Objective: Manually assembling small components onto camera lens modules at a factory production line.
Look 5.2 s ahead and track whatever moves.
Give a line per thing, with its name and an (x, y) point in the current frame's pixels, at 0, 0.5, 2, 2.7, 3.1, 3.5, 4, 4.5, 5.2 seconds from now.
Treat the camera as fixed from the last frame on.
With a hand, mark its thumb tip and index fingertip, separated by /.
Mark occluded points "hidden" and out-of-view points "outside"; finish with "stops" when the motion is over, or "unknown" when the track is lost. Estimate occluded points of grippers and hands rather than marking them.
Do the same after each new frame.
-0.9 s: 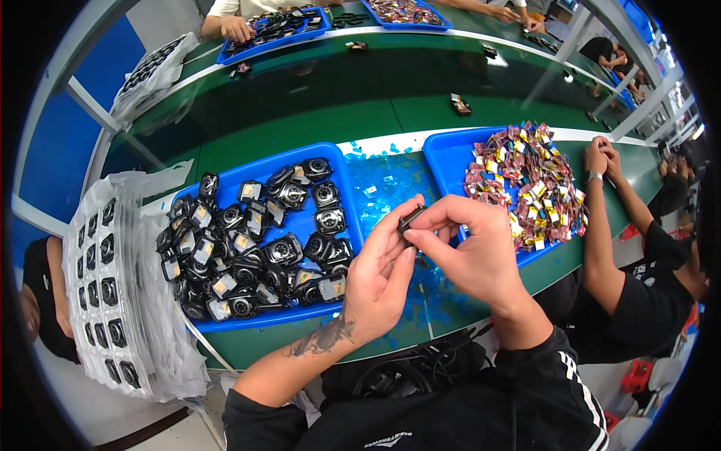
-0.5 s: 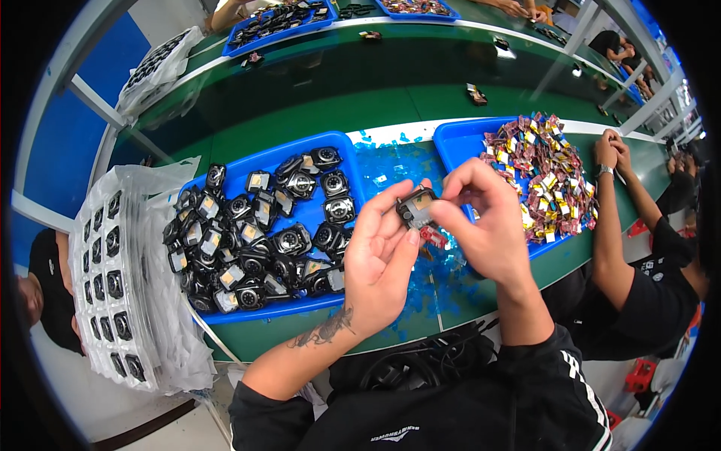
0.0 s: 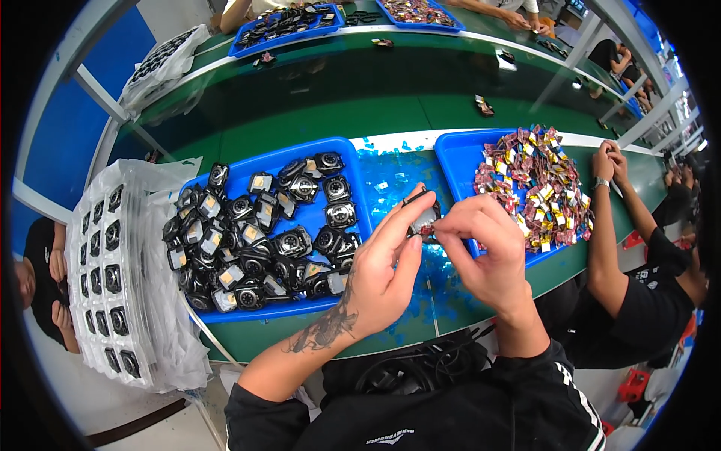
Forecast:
black camera module with circuit board: (422, 218) (432, 214) (445, 230) (416, 224) (403, 108) (435, 100) stops
black camera module: hidden hidden hidden hidden hidden (299, 194) (380, 211) (414, 233) (362, 208)
left hand: (417, 241)/(429, 200) (428, 253)/(446, 211) (428, 253)/(438, 208) (416, 241)/(394, 189) (454, 278)/(481, 261) (465, 309)/(500, 331) (362, 205)/(366, 183) (401, 221)/(406, 206) (369, 214)/(356, 181)
right hand: (445, 234)/(448, 223) (445, 244)/(454, 235) (446, 247)/(466, 228) (427, 233)/(433, 196) (401, 119)/(413, 98) (304, 207)/(309, 189) (388, 213)/(393, 200) (446, 236)/(448, 231) (496, 183)/(496, 174)

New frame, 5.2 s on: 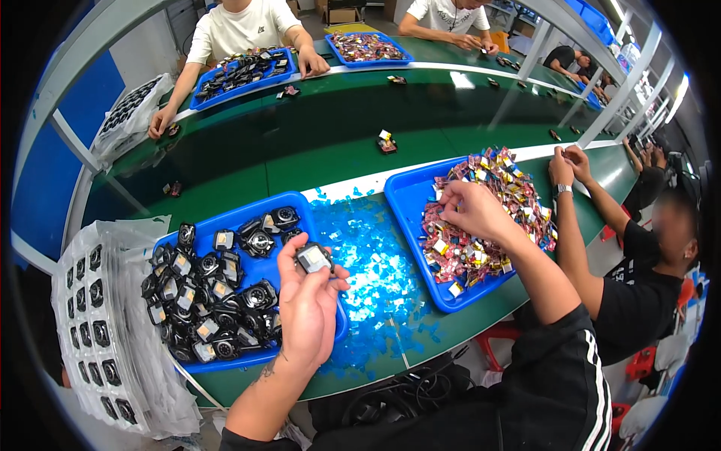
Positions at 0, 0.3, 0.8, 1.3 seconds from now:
black camera module: (313, 260) (321, 262) (355, 265) (359, 280)
small red circuit board with battery: hidden (478, 185) (421, 273) (401, 285)
left hand: (319, 266)/(306, 234) (319, 256)/(320, 231) (394, 293)/(389, 266) (387, 295)/(384, 285)
right hand: (448, 214)/(447, 204) (471, 187)/(467, 181) (435, 253)/(433, 243) (397, 277)/(400, 271)

